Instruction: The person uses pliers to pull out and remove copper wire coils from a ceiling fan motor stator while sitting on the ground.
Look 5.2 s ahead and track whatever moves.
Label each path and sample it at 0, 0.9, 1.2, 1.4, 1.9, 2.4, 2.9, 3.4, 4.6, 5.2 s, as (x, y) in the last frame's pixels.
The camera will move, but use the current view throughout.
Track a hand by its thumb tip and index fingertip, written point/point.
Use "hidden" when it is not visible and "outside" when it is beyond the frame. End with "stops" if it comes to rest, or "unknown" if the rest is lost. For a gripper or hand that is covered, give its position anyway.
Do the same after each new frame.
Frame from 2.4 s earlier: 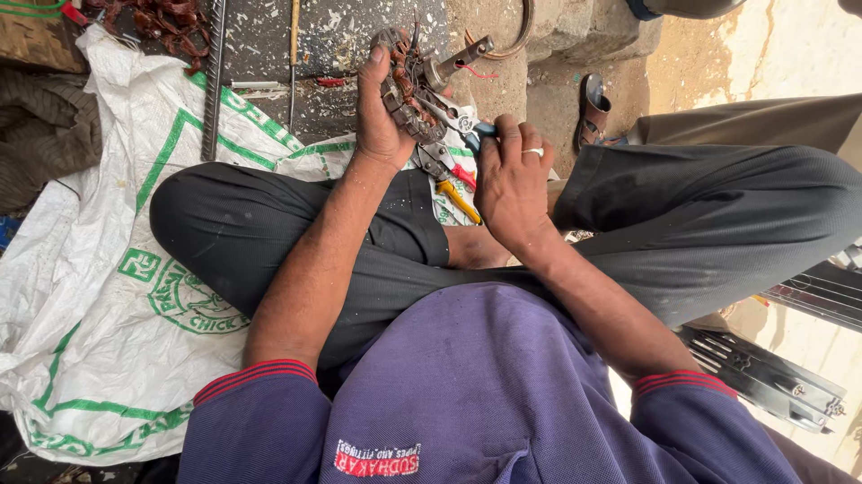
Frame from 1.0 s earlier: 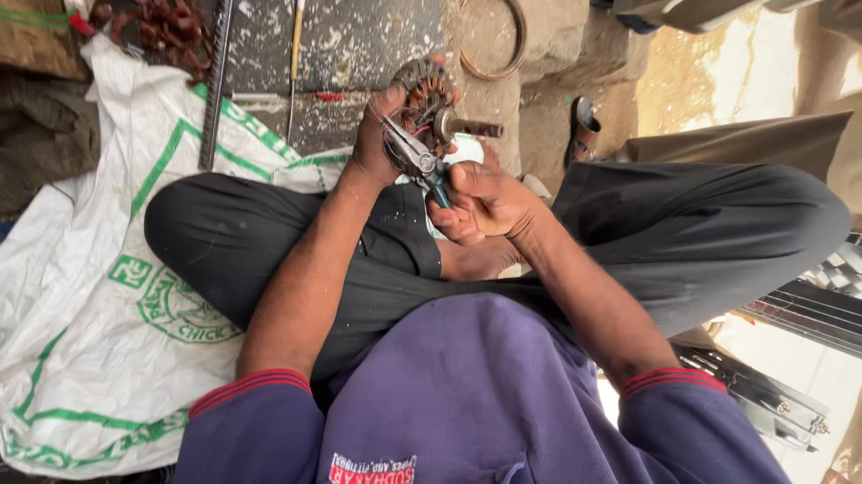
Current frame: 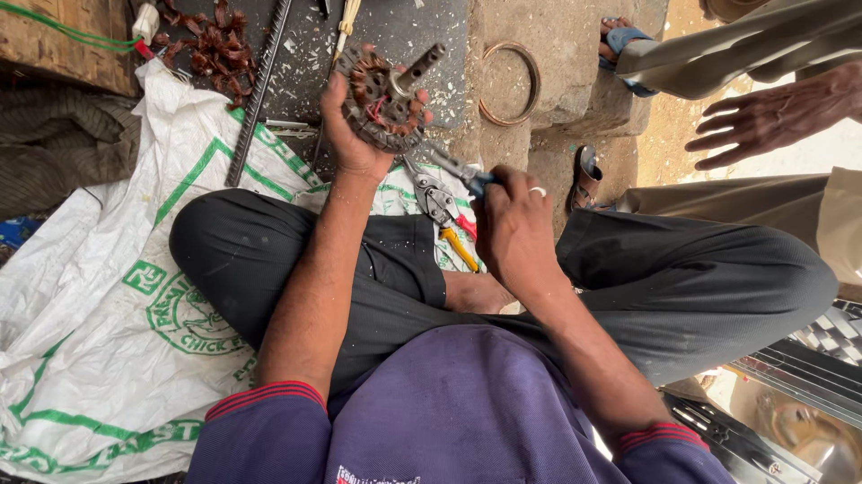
fan motor stator with copper coils: (382, 102) (421, 126) (410, 123) (383, 111) (386, 107) (416, 123) (422, 124) (353, 89) (398, 117) (406, 106)
blue-handled needle-nose pliers: (467, 175) (454, 159) (447, 223) (414, 257) (451, 201) (455, 167) (457, 167) (448, 220) (438, 214) (438, 214)
left hand: (328, 82)/(372, 52) (386, 95)/(412, 90) (376, 98)/(414, 83) (341, 78)/(378, 76) (337, 78)/(381, 63) (391, 96)/(408, 70) (400, 103)/(420, 73) (299, 66)/(349, 62) (332, 81)/(409, 55) (346, 84)/(403, 51)
right hand: (478, 213)/(481, 199) (453, 177)/(474, 181) (447, 240)/(454, 252) (425, 293)/(449, 283) (463, 226)/(473, 219) (456, 190)/(448, 195) (450, 198)/(455, 223) (447, 241)/(458, 233) (448, 181)/(479, 127) (451, 92)/(463, 60)

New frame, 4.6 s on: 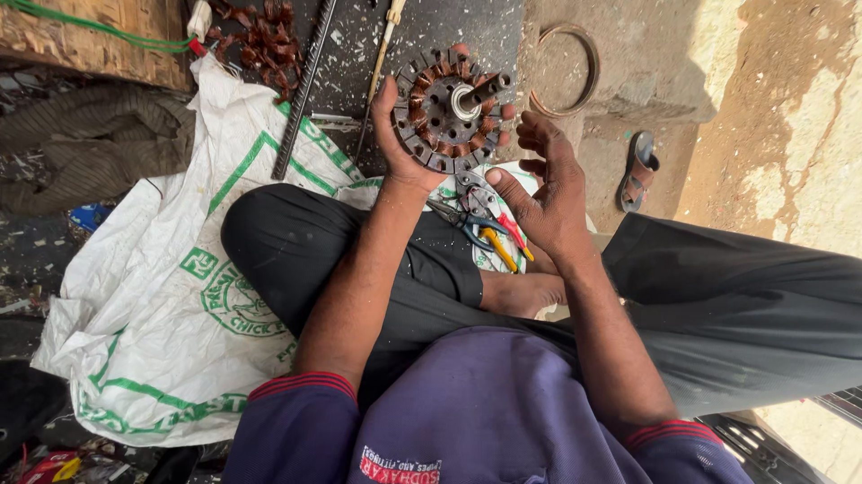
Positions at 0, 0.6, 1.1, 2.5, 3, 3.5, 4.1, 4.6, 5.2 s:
fan motor stator with copper coils: (446, 112) (454, 101) (494, 80) (476, 96) (476, 96) (476, 96) (499, 32) (484, 19) (497, 19)
tin snips with red and yellow handles: (485, 211) (485, 211) (485, 211) (485, 211) (485, 211) (485, 211) (501, 189) (554, 192) (533, 161)
left hand: (385, 77)/(463, 52) (398, 80)/(455, 46) (473, 123)/(458, 17) (584, 212)/(568, 201) (648, 72)/(635, 17) (463, 71)/outside (505, 3)/outside outside (508, 5)/outside
right hand: (493, 180)/(528, 125) (503, 92)/(517, 57) (479, 113)/(488, 93) unknown

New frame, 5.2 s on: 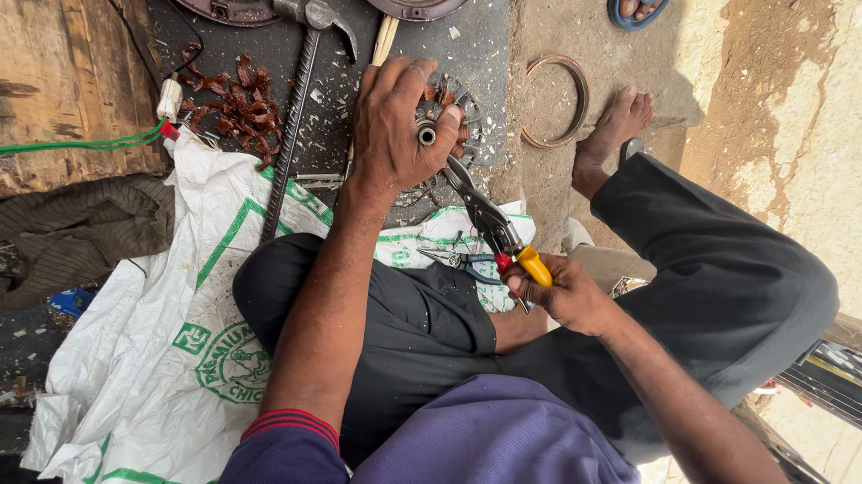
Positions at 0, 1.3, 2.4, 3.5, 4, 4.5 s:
fan motor stator with copper coils: (436, 126) (454, 132) (436, 109) (432, 133) (452, 152) (454, 142)
tin snips with red and yellow handles: (498, 231) (507, 215) (561, 201) (509, 235) (505, 242) (496, 221)
left hand: (446, 111)/(424, 63) (452, 141)/(439, 71) (400, 73)/(419, 43) (437, 117)/(426, 71) (464, 135)/(459, 87) (454, 140)/(446, 86)
right hand: (511, 285)/(507, 274) (508, 239)/(540, 245) (542, 233)/(567, 250) (538, 298)/(521, 283) (518, 291)/(518, 277) (487, 235)/(506, 229)

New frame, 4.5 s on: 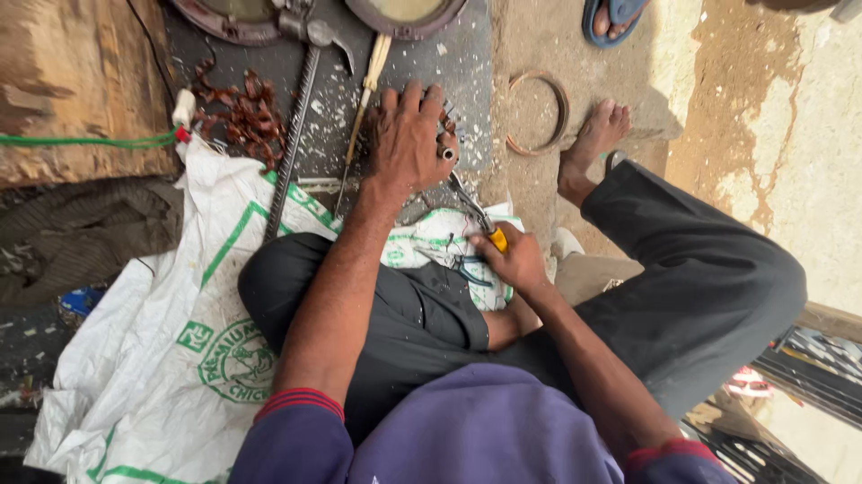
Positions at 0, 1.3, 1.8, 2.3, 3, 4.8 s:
fan motor stator with copper coils: (438, 141) (410, 125) (414, 129) (415, 132) (453, 165) (445, 147)
tin snips with red and yellow handles: (481, 218) (519, 240) (503, 208) (495, 215) (500, 229) (506, 205)
left hand: (438, 140)/(429, 91) (396, 90)/(392, 64) (416, 111)/(405, 73) (424, 120)/(418, 81) (459, 163)/(468, 113) (450, 143)/(462, 110)
right hand: (472, 232)/(491, 226) (506, 276)/(527, 277) (499, 257)/(498, 254) (517, 272)/(509, 264) (498, 265)/(510, 259) (514, 233)/(539, 226)

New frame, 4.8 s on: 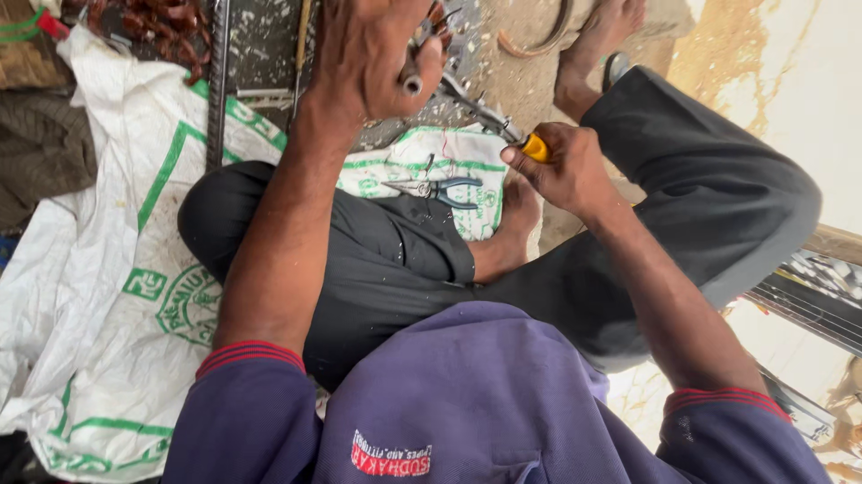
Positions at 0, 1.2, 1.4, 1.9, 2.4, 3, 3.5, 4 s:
fan motor stator with copper coils: (424, 47) (402, 21) (408, 33) (440, 46) (406, 31) (414, 17) (395, 14) (376, 10)
tin snips with red and yellow handles: (498, 124) (497, 145) (489, 140) (484, 152) (471, 127) (461, 113) (489, 125) (518, 89)
left hand: (431, 42)/outside outside (410, 4)/outside (440, 39)/outside (414, 25)/outside (417, 39)/outside unknown
right hand: (506, 158)/(535, 150) (513, 214)/(509, 202) (512, 206)/(506, 196) (492, 201)/(498, 173) (479, 169)/(509, 155) (471, 137)/(497, 133) (499, 154)/(526, 156) (505, 122)/(522, 136)

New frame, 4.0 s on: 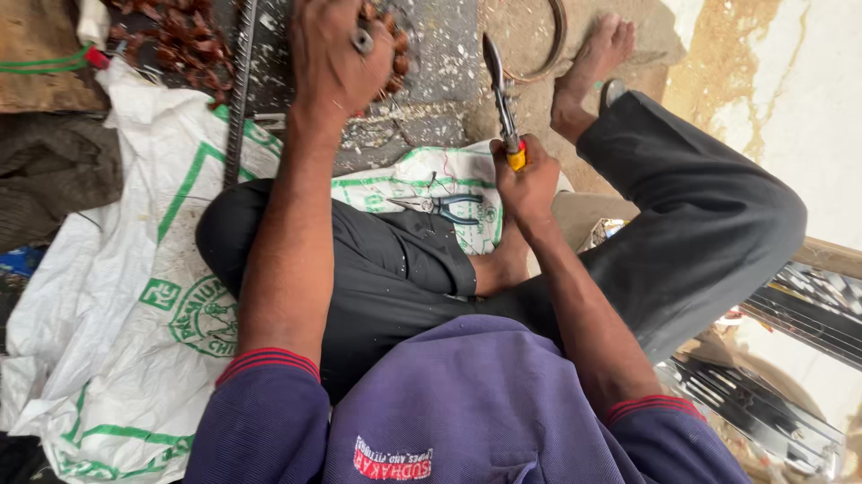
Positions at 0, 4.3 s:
blue-handled needle-nose pliers: (439, 204) (425, 138)
tin snips with red and yellow handles: (506, 118) (442, 105)
right hand: (495, 149)/(512, 161) (446, 141)/(430, 160)

